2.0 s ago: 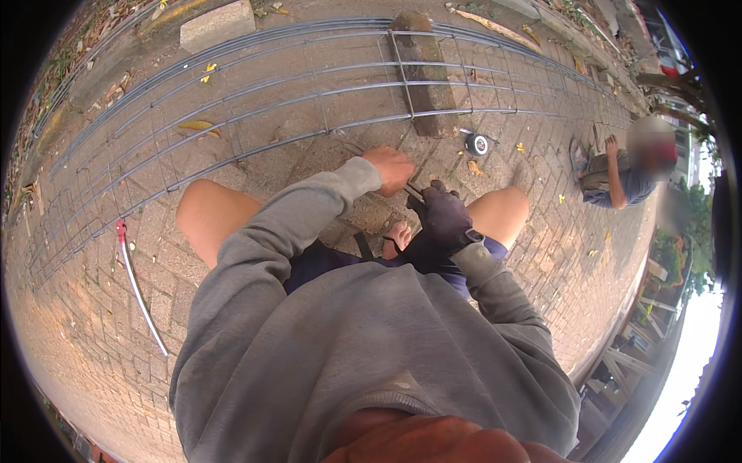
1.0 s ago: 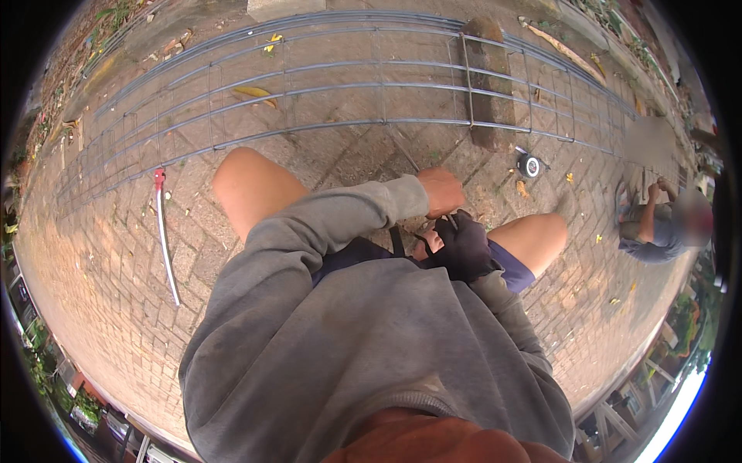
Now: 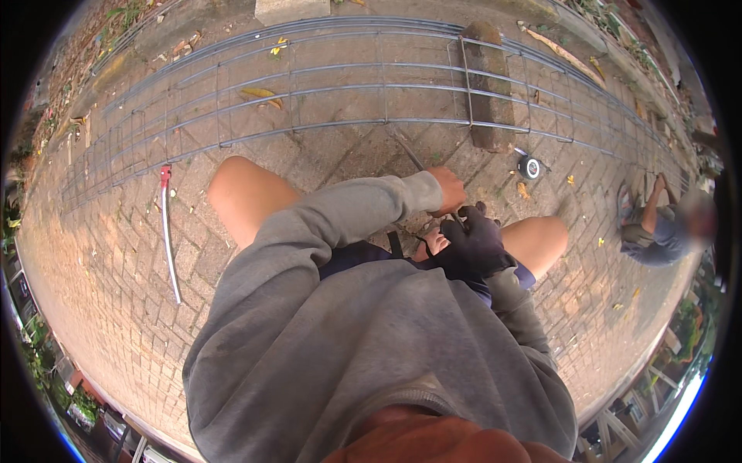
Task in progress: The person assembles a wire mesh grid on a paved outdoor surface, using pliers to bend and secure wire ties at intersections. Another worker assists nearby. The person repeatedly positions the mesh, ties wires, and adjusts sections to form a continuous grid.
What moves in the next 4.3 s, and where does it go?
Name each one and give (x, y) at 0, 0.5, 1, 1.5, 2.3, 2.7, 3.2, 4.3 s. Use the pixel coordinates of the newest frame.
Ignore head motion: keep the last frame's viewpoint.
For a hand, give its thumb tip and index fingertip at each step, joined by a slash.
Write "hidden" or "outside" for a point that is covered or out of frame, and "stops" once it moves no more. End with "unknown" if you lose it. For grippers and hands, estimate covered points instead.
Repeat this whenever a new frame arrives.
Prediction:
long-handled steel pliers: (450, 212) (432, 222) (413, 59) (401, 35) hidden hidden hidden hidden
bundle of thin tie wires: (415, 159) (418, 150) (595, 239) (544, 238) (666, 341) hidden hidden hidden
left hand: (437, 207)/(439, 203) (413, 202)/(426, 197) (412, 80)/(412, 40) (407, 59)/(388, 11) (571, 259)/(536, 254) unknown
right hand: (444, 240)/(444, 229) (439, 244)/(430, 247) (550, 244)/(552, 240) (489, 255)/(501, 270) (612, 380)/(597, 377) unknown

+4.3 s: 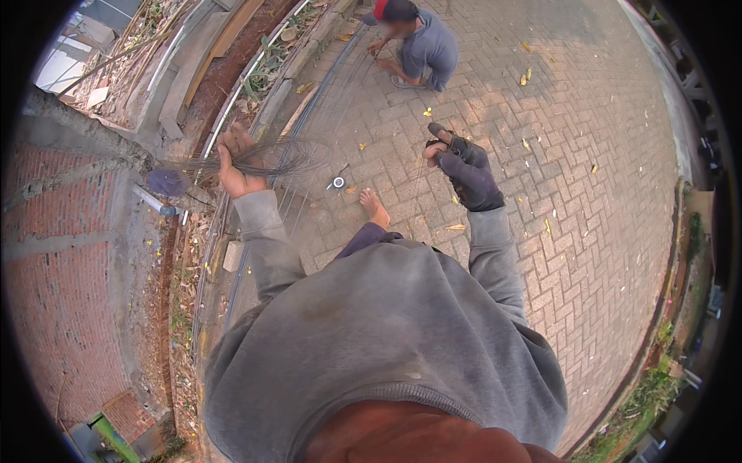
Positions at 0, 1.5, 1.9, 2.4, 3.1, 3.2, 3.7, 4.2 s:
bundle of thin tie wires: (257, 160) (215, 172) (308, 154) (341, 268) (330, 252) stops
single tie wire strand: (420, 185) hidden hidden hidden (319, 93) (298, 87) (260, 83) (298, 75)
left hand: (216, 149)/(219, 136) (215, 133)/(214, 135) (310, 135)/(310, 136) (349, 252)/(345, 254) (322, 121)/(296, 114) (312, 87)/(293, 78) (220, 140)/(221, 155) (297, 95)/(297, 98)
right hand: (446, 158)/(435, 134) (443, 98)/(447, 101) (465, 103)/(464, 103) (430, 74)/(430, 76) (319, 86)/(319, 88) (301, 79)/(298, 81) (311, 35)/(310, 37) (305, 56)/(310, 59)

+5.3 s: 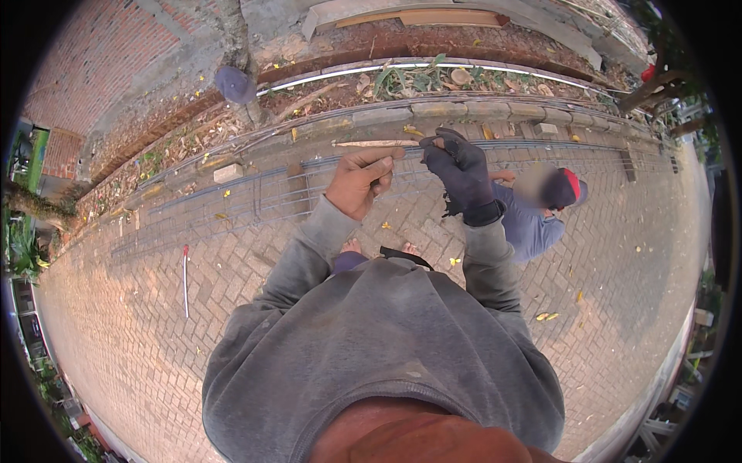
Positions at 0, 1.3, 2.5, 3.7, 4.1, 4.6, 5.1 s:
single tie wire strand: (412, 160) (397, 205) (385, 241) (354, 201) (377, 210) (411, 210) (376, 206)
left hand: (389, 161)/(400, 154) (390, 203)/(391, 202) (381, 246)/(383, 243) (341, 202)/(345, 200) (349, 218)/(353, 212) (385, 236)/(385, 238) (361, 224)/(360, 226)
right hand: (428, 153)/(422, 147) (409, 206)/(412, 188) (392, 244)/(395, 240) (370, 217)/(353, 212) (408, 209)/(403, 191) (453, 164)/(442, 152) (437, 189)/(420, 188)

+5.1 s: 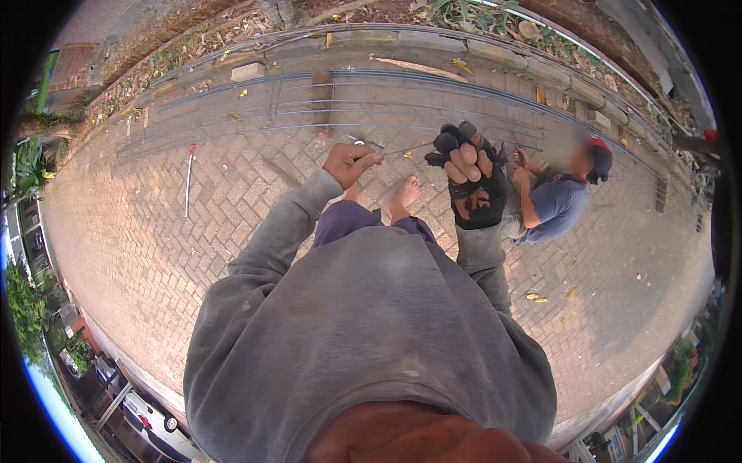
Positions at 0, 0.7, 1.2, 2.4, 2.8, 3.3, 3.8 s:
single tie wire strand: (406, 150) (385, 190) hidden hidden hidden hidden hidden
left hand: (383, 163)/(382, 165) (386, 197)/(388, 188) (367, 186)/(365, 184) (379, 79)/(377, 72) (409, 88)/(407, 71) (368, 57)/(364, 48) (237, 106)/(231, 107)
right hand: (483, 157)/(464, 148) (400, 198)/(397, 195) (356, 195)/(358, 185) (419, 109)/(424, 111) (411, 107)/(416, 108) (413, 106)/(418, 109) (414, 86)/(421, 90)

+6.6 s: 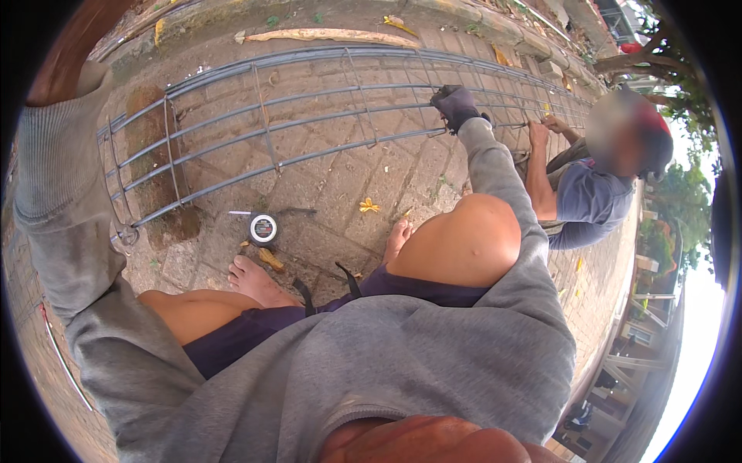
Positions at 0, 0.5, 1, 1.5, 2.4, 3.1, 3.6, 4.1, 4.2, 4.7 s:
single tie wire strand: hidden hidden hidden hidden (350, 50) (337, 59) (343, 58) (350, 56) (350, 56) (340, 65)
right hand: (430, 99)/(436, 100) (433, 97)/(439, 99) (396, 3)/(390, 4) outside (400, 74)/(401, 78) (347, 61)/(355, 75) (345, 64)/(352, 74) (340, 64)/(345, 69) (341, 64)/(346, 70) (346, 69)/(350, 72)

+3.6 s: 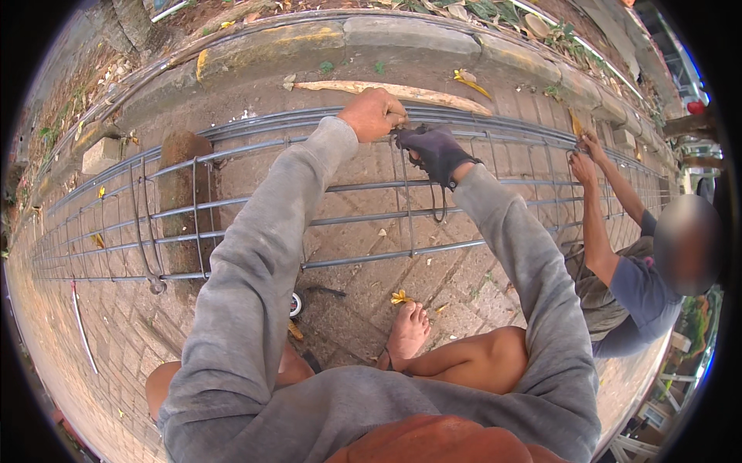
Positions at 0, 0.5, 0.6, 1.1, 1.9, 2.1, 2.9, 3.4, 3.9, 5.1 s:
long-handled steel pliers: (145, 235) (145, 235) (145, 235) (145, 235) (145, 235) (145, 235) (145, 235) (143, 207) (236, 303) (468, 286)
left hand: (400, 122)/(402, 120) (407, 125)/(408, 125) (407, 125)/(406, 127) (393, 146)/(382, 144) (384, 132)/(382, 118) (399, 136)/(384, 110) (401, 127)/(377, 102) (156, 217)/(138, 203) (211, 206)/(208, 157) (415, 263)/(403, 266)
right hand: (399, 139)/(407, 151) (393, 138)/(399, 144) (394, 139)/(400, 145) (402, 142)/(406, 145) (416, 143)/(432, 147) (404, 141)/(420, 141) (424, 123)/(431, 103) (486, 54)/(485, 69) (366, 184)/(339, 120) (470, 326)/(459, 319)

